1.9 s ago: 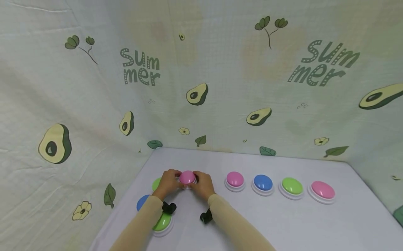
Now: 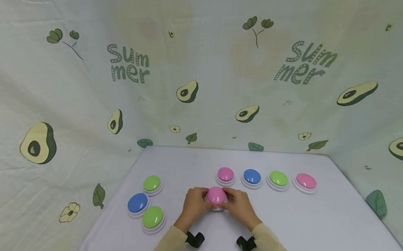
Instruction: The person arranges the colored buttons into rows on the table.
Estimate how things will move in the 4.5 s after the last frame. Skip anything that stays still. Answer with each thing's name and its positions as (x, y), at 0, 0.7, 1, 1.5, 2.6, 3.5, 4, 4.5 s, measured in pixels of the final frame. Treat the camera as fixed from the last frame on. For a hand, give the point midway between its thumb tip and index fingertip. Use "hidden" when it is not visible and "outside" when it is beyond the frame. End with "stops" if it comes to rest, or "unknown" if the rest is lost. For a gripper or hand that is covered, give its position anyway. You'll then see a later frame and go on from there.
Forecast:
pink button with white base: (216, 197) (228, 200) stops
green button with white base: (152, 185) (152, 185) (152, 185) (152, 185) (152, 185) (152, 184) (164, 187) (166, 187)
left hand: (215, 202) (225, 204) (225, 204) (224, 205) (154, 183) (149, 192) (159, 193) (164, 192)
right hand: (221, 199) (234, 204) (233, 204) (232, 205) (202, 191) (169, 194) (170, 190) (172, 190)

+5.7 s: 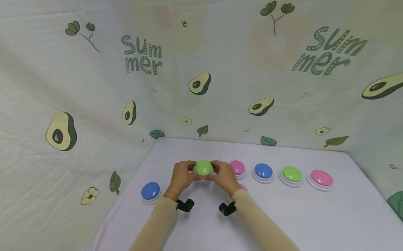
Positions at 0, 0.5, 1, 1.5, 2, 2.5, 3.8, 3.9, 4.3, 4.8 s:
green button with white base: (203, 169) (227, 172) (251, 182) (266, 192) (270, 196) (271, 196) (267, 196) stops
left hand: (201, 172) (224, 176) (248, 186) (264, 197) (269, 204) (269, 204) (245, 192) (235, 190) (184, 187) (148, 192)
right hand: (208, 172) (233, 176) (257, 186) (273, 196) (276, 201) (276, 200) (264, 188) (256, 185) (217, 178) (172, 185)

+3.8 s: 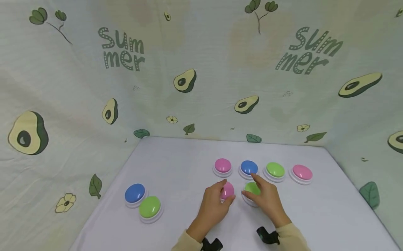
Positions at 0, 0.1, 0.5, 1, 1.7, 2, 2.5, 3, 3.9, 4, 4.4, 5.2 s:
blue button with white base: (135, 195) (135, 195) (135, 195) (135, 195) (134, 193) (135, 194) (138, 190) (149, 183) (202, 182) (210, 183) (241, 187) (283, 194)
left hand: (231, 190) (221, 189) (170, 188) (132, 194) (128, 201) (128, 200) (131, 196) (143, 188) (199, 187) (206, 188) (237, 190) (278, 199)
right hand: (250, 185) (242, 182) (203, 177) (157, 186) (139, 195) (139, 195) (140, 192) (152, 184) (209, 185) (216, 187) (249, 191) (290, 198)

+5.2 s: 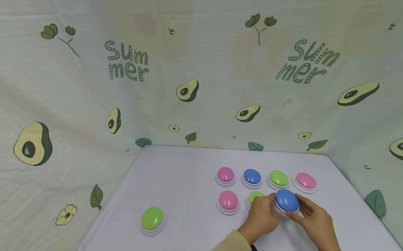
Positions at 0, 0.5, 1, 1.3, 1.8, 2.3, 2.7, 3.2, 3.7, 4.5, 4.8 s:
blue button with white base: (287, 202) (295, 203) (289, 203) stops
left hand: (283, 207) (296, 215) (294, 216) (294, 216) (294, 216) (280, 202) (242, 201) (182, 208) (149, 223) (149, 226) (153, 224)
right hand: (295, 206) (303, 207) (297, 206) (297, 206) (296, 206) (291, 199) (244, 196) (185, 204) (155, 217) (156, 222) (159, 220)

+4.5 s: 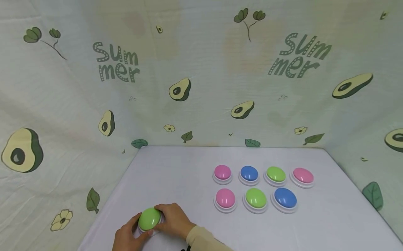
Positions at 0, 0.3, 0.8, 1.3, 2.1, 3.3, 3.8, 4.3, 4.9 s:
green button with white base: (150, 220) (153, 218) (164, 210) (182, 202) (223, 194) (282, 197) (301, 197) (315, 204) (320, 206)
left hand: (146, 227) (149, 224) (159, 216) (178, 206) (220, 198) (280, 199) (299, 201) (314, 214) (324, 221)
right hand: (152, 223) (155, 221) (167, 212) (186, 203) (230, 196) (290, 202) (310, 201) (324, 206) (327, 209)

